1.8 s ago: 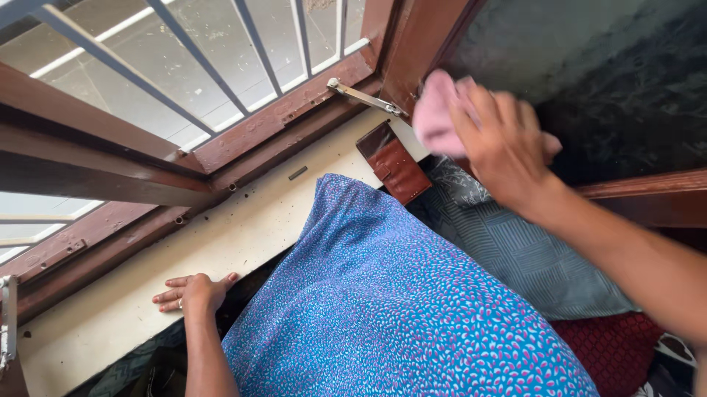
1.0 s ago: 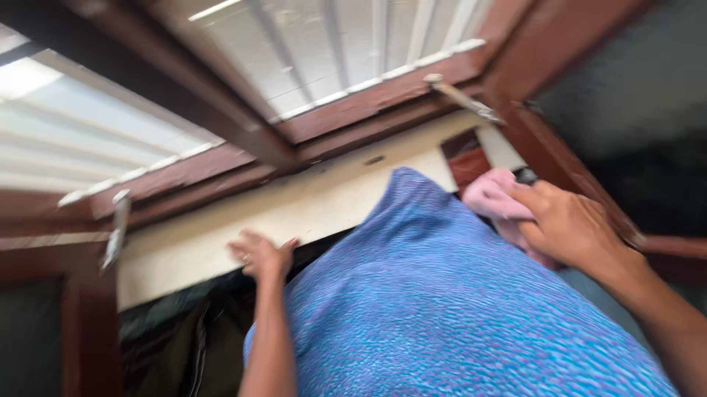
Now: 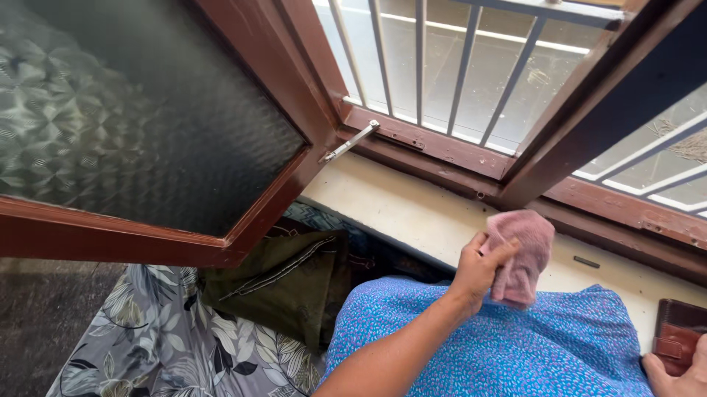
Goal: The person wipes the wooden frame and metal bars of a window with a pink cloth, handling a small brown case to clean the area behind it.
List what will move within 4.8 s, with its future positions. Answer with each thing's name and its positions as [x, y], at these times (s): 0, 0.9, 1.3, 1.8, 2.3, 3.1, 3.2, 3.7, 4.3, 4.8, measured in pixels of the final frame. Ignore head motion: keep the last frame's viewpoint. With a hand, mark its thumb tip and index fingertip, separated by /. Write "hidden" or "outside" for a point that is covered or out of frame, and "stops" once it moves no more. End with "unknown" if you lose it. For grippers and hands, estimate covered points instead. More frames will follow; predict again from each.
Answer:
pink cloth: [521, 254] [476, 214] [383, 178] [261, 210] [305, 166] [438, 192] [465, 199] [375, 147] [472, 171] [356, 129]
small brown leather case: [680, 334] [509, 258] [494, 236] stops
left hand: [516, 246]/[512, 234] [475, 214]/[460, 191] [384, 195]/[367, 172] [257, 227]/[259, 205] [313, 181]/[315, 152] [430, 183]/[422, 165] [455, 187]/[445, 171] [387, 172]/[375, 167] [407, 175]/[408, 174] [416, 175]/[433, 181]
right hand: [632, 340]/[684, 314] [536, 293]/[497, 246] [534, 333]/[500, 302] [554, 305]/[544, 288] [527, 305]/[519, 259] [522, 272]/[513, 227] [501, 225]/[502, 183] [390, 163]/[374, 143] [486, 177]/[487, 166] [365, 149]/[346, 112]

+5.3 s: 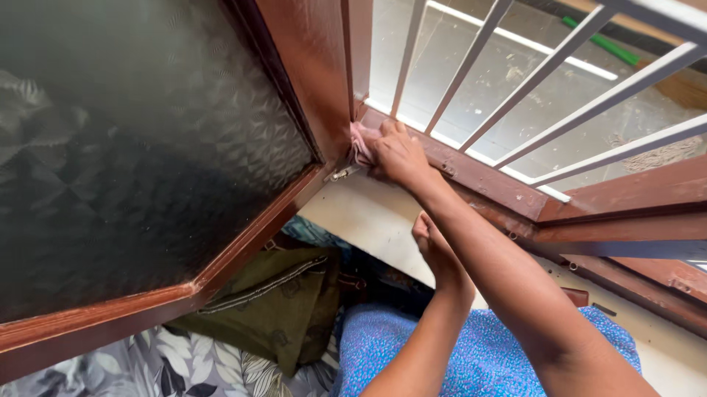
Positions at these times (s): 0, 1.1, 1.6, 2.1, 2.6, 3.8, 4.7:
pink cloth: [363, 144] [294, 210] [302, 211] [227, 303] [537, 307] [586, 344] [688, 343]
small brown leather case: [572, 298] [572, 298] [572, 298] [572, 298] [572, 298] [572, 298] [574, 317]
wooden window shutter with frosted glass: [149, 154] [81, 212] [78, 237] [118, 212] [132, 158] stops
metal window stay arm: [344, 173] [344, 173] [344, 173] [344, 173] [344, 173] [371, 161] [378, 183]
left hand: [422, 215]/[431, 212] [418, 229]/[424, 222] [424, 235]/[444, 220] [414, 227]/[411, 218] [402, 205]/[386, 204] [372, 148]/[370, 149] [509, 309]/[510, 301]
right hand: [373, 167]/[355, 137] [310, 228]/[289, 206] [317, 212]/[306, 192] [258, 309]/[247, 299] [565, 343]/[541, 295] [583, 349]/[573, 354] [703, 346]/[674, 347]

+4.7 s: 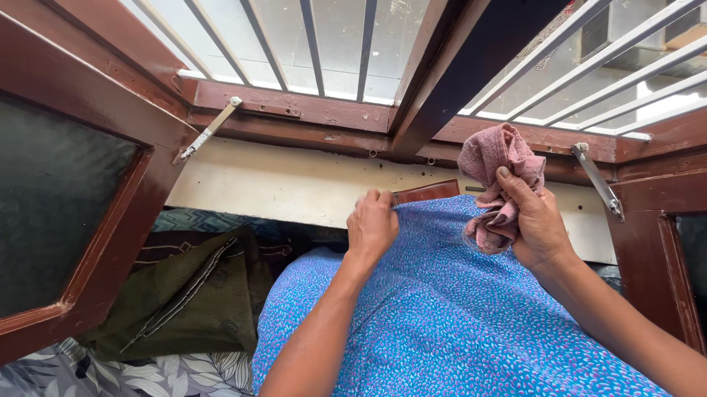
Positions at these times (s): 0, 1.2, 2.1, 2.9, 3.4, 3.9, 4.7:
pink cloth: [499, 176] [501, 182] outside [393, 321] [330, 218] [322, 125] [376, 126]
left hand: [393, 211]/[392, 204] [441, 272]/[435, 264] [424, 315]/[430, 298] [381, 313]/[380, 303] [390, 328]/[391, 321] [387, 305]/[390, 302] [406, 323]/[398, 301]
right hand: [507, 173]/[494, 184] [496, 185]/[494, 183] outside/[368, 395] [400, 347]/[396, 342] [347, 221]/[328, 209] [347, 127]/[324, 112] [383, 150]/[382, 144]

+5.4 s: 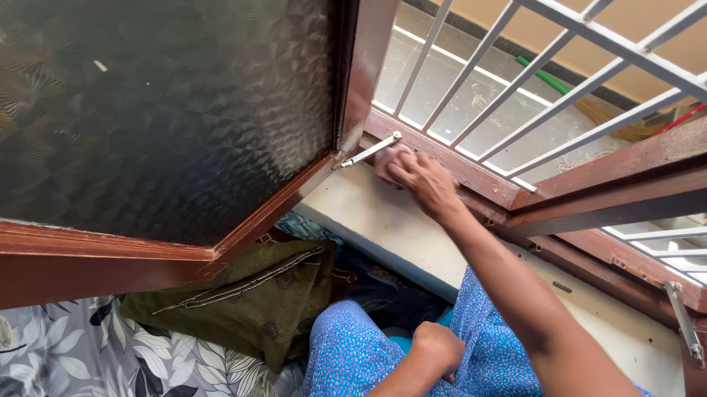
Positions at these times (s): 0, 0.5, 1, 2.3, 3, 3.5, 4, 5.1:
pink cloth: [391, 164] [371, 143] [374, 134] [520, 272] [594, 261] [575, 246] [649, 293] [674, 296]
small brown leather case: hidden hidden hidden hidden hidden [470, 314] [455, 309] [398, 348]
left hand: [446, 377]/[444, 364] [448, 378]/[448, 363] [449, 375]/[448, 368] [438, 380]/[434, 357] [414, 389]/[422, 364] [452, 338]/[478, 297] [436, 304]/[448, 291] outside/[416, 392]
right hand: [413, 176]/[393, 165] [376, 147]/[372, 130] [387, 141]/[385, 127] [518, 281]/[526, 269] [602, 280]/[606, 257] [586, 267]/[585, 243] [660, 305]/[656, 289] [669, 314]/[694, 303]

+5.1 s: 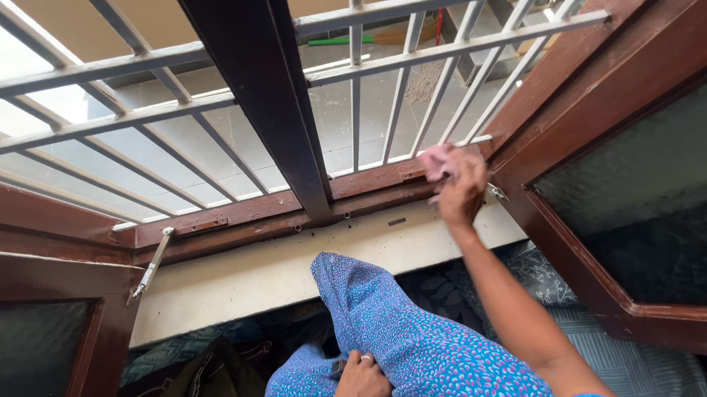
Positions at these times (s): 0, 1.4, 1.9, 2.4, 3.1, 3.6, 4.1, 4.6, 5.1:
pink cloth: [440, 164] [467, 164] [469, 166] [439, 180] [373, 197] [430, 201] [434, 187] [389, 191] [362, 209]
small brown leather case: [338, 367] [339, 350] [280, 294] [280, 295] [265, 297] [202, 321] [194, 323] [195, 323] [203, 318]
left hand: [384, 384]/[378, 384] [324, 332]/[328, 332] [307, 288]/[305, 291] [286, 284]/[290, 277] [307, 314]/[288, 285] [247, 328]/[231, 303] [251, 324]/[214, 299] [256, 320]/[222, 293] [229, 300]/[171, 304]
right hand: [449, 178]/[452, 159] [468, 162]/[475, 158] [470, 165]/[476, 160] [429, 187]/[448, 165] [380, 203]/[374, 186] [432, 203]/[438, 188] [446, 192]/[434, 183] [412, 196]/[393, 178] [384, 227]/[357, 214]

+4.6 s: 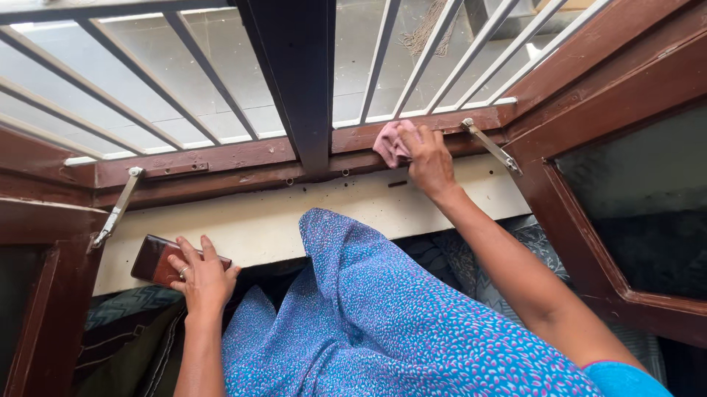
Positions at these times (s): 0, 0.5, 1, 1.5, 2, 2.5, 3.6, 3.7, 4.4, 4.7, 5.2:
pink cloth: [393, 142] [363, 160] [343, 159] [236, 188] [260, 191] [247, 185] [180, 244] [179, 245] [171, 244] stops
small brown leather case: [175, 265] [184, 260] [192, 258] [195, 256] [191, 259] [190, 268] [188, 287] [188, 289] [182, 294] [179, 291] [175, 291]
left hand: [240, 266]/[203, 236] [212, 244]/[147, 244] [225, 258]/[154, 230] [227, 256]/[158, 233] [236, 248]/[168, 235] [246, 212]/[244, 202] [174, 234]/[175, 229] [174, 234]/[173, 228] [167, 233]/[168, 228] [170, 231]/[168, 223] [170, 231]/[164, 222]
right hand: [418, 150]/[399, 128] [384, 181]/[357, 164] [359, 165]/[333, 146] [256, 201]/[238, 194] [272, 190]/[270, 188] [286, 189]/[286, 187] [297, 253]/[283, 239] [296, 252]/[283, 235] [312, 220]/[307, 207] [313, 242]/[304, 220] [318, 246]/[326, 231]

